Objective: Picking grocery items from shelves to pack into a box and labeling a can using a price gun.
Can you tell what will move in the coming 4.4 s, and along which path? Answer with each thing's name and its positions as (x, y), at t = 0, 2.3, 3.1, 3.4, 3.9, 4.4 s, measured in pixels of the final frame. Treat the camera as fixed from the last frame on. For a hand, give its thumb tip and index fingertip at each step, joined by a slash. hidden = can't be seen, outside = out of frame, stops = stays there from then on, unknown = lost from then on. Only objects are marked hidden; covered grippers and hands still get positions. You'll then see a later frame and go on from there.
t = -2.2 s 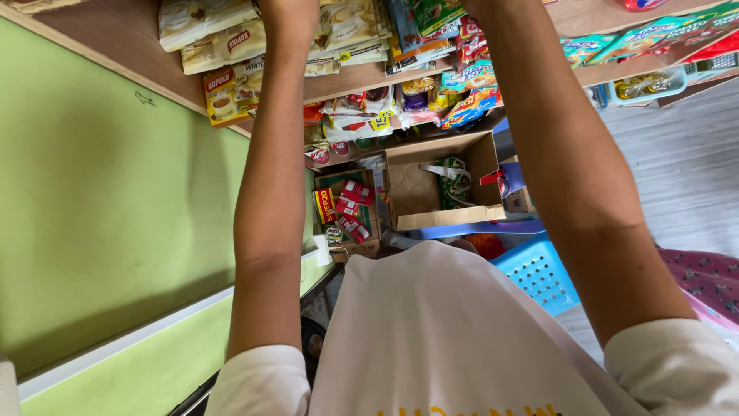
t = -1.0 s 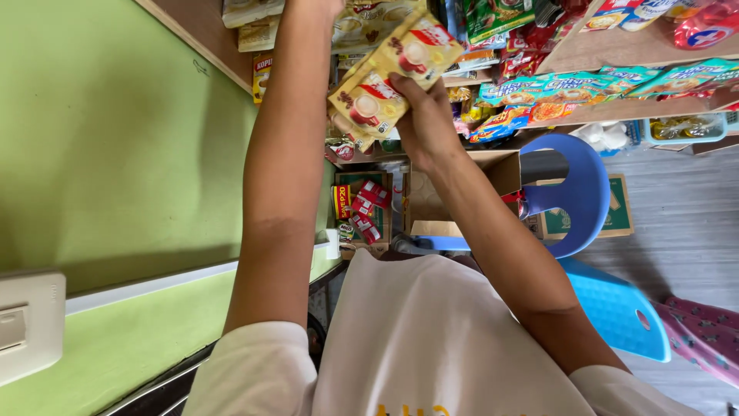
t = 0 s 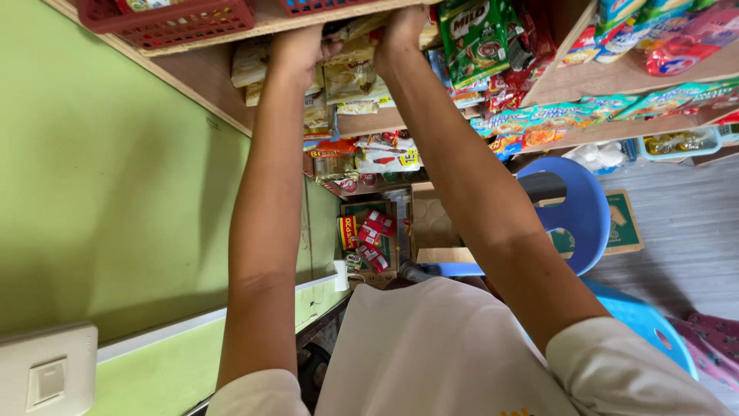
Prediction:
left hand: (323, 7)/(325, 3) (364, 47)/(332, 25) (493, 235)/(487, 227) (485, 252)/(477, 251) (493, 255)/(480, 244) (483, 226)/(483, 227)

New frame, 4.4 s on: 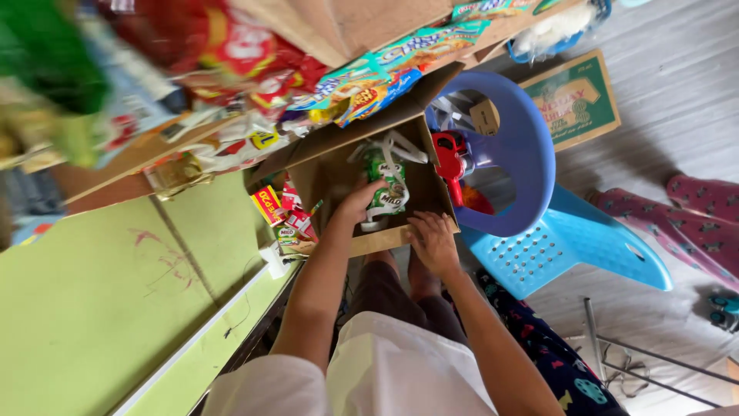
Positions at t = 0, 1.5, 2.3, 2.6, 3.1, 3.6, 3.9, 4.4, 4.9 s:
green Milo sachet pack: (387, 185) (173, 316) (246, 306) (236, 292) (126, 106) outside outside outside outside
white paper strips: (396, 150) (358, 168) hidden hidden (368, 169) stops
left hand: (385, 181)/(388, 179) (183, 339)/(157, 304) (255, 351)/(217, 303) (268, 359)/(198, 298) (30, 233)/outside outside outside (96, 5)/outside (113, 73)/outside
right hand: (409, 233)/(411, 217) (336, 219)/(330, 204) (231, 302)/(239, 242) (213, 305)/(242, 228) outside outside outside (31, 18)/outside outside

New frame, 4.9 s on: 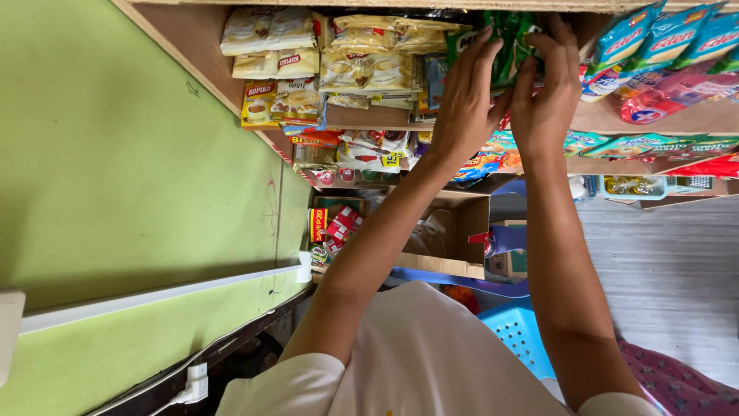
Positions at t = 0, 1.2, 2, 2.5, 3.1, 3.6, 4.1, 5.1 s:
green Milo sachet pack: (508, 49) (528, 22) (519, 145) stops
open brown cardboard box: (441, 233) (441, 233) (424, 225) (433, 232) (428, 230) (425, 229) (420, 226) (428, 224)
red and yellow promo wrapper bands: (342, 230) (342, 230) (342, 230) (342, 230) (330, 242) (333, 243) (332, 243) (426, 244)
left hand: (507, 91)/(497, 40) (510, 46)/(509, 7) (401, 201)/(393, 181) (357, 270)/(346, 271) (349, 268)/(338, 263) (340, 266)/(334, 266) (329, 261)/(329, 260) (349, 237)/(342, 235)
right hand: (532, 62)/(531, 37) (483, 76)/(516, 38) (442, 196)/(447, 183) (399, 274)/(401, 252) (398, 269)/(396, 251) (394, 265)/(391, 250) (391, 263)/(389, 247) (397, 260)/(398, 244)

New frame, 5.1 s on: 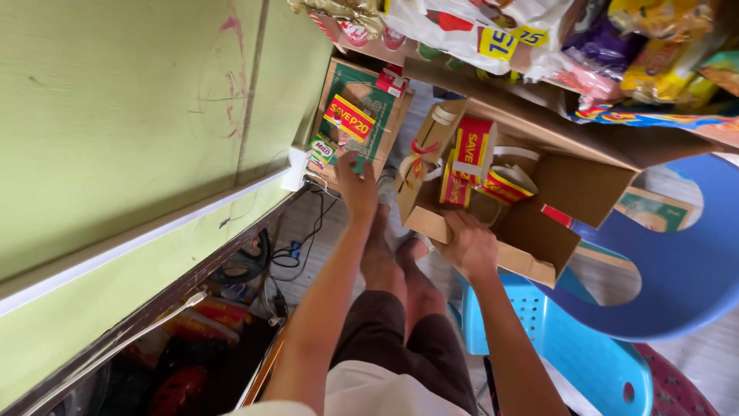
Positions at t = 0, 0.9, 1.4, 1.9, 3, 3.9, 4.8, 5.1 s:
open brown cardboard box: (508, 187) (502, 162) (542, 169) (583, 174) outside outside stops
red and yellow SAVE P20 label: (350, 118) (352, 128) (381, 125) (407, 122) (616, 388) (481, 220) hidden hidden
small green Milo wrapper scrap: (323, 149) (359, 132) (378, 124) (406, 118) (616, 400) (513, 232) hidden hidden
left hand: (368, 163)/(358, 156) (360, 130)/(360, 117) (379, 144)/(371, 103) (414, 93)/(405, 76) outside/(607, 361) (494, 261)/(478, 230) outside unknown
right hand: (432, 238)/(445, 212) (444, 253)/(447, 215) (449, 259)/(454, 221) (447, 264)/(463, 230) (517, 382)/(547, 370) (574, 408)/(583, 402) outside unknown

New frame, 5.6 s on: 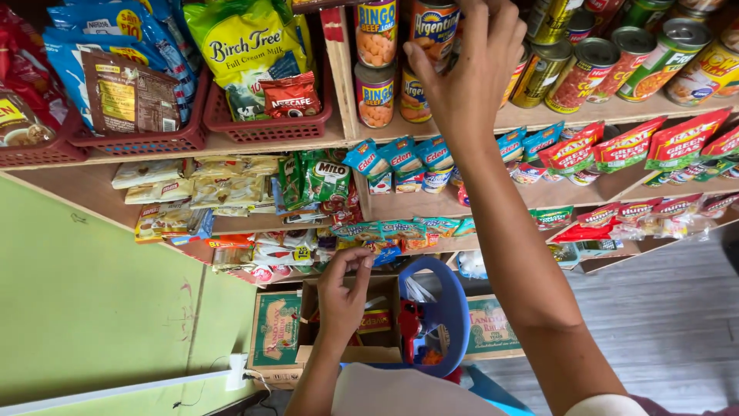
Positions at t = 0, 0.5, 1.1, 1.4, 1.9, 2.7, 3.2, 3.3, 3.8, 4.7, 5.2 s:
orange Argentina can: (433, 32) (449, 48) (417, 199) (403, 232) (405, 248) (387, 243) (383, 245) (384, 244) (391, 252) (335, 301) (346, 287)
left hand: (370, 260)/(369, 253) (353, 247)/(352, 239) (409, 251)/(370, 191) (413, 260)/(390, 203) (412, 275)/(394, 228) (366, 232)/(377, 214) (363, 234)/(385, 218) (376, 251)/(370, 210) (388, 276)/(371, 210) (331, 291)/(339, 283) (341, 275)/(348, 273)
right hand: (416, 49)/outside (424, 71)/(469, 48) (394, 221)/(463, 208) (392, 268)/(447, 239) (386, 279)/(451, 258) (372, 289)/(411, 238) (376, 286)/(418, 244) (385, 280)/(422, 242) (397, 275)/(434, 251) (413, 355)/(421, 353) (401, 356)/(417, 352)

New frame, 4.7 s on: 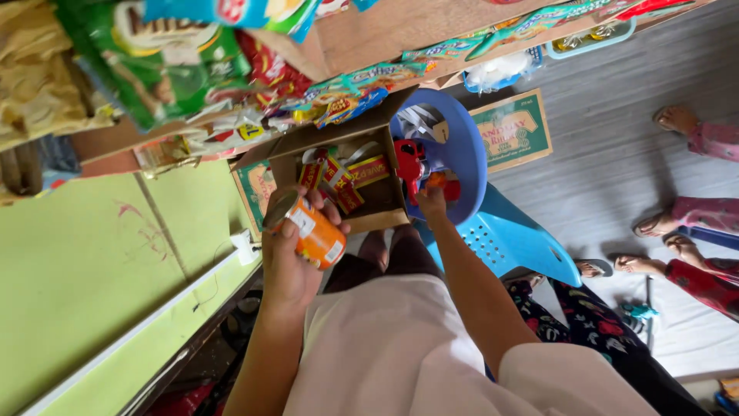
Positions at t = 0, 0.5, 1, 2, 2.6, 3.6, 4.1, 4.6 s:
orange Argentina can: (305, 229) (317, 189) (317, 203) (320, 240) (249, 257) (268, 176) (269, 171) (256, 165)
red price gun: (409, 165) (408, 161) (416, 149) outside outside (331, 409) outside outside
left hand: (292, 225)/(303, 194) (302, 180)/(314, 161) (311, 192)/(317, 176) (288, 285)/(309, 158) (260, 325)/(253, 171) (230, 197)/(261, 120) (247, 190)/(260, 112) (212, 174)/(242, 98)
right hand: (414, 193)/(423, 188) (400, 193)/(417, 184) (408, 187)/(415, 183) (384, 260)/(390, 236) (377, 271)/(396, 221) (371, 258)/(392, 211) (365, 267)/(378, 237) (371, 271)/(382, 236)

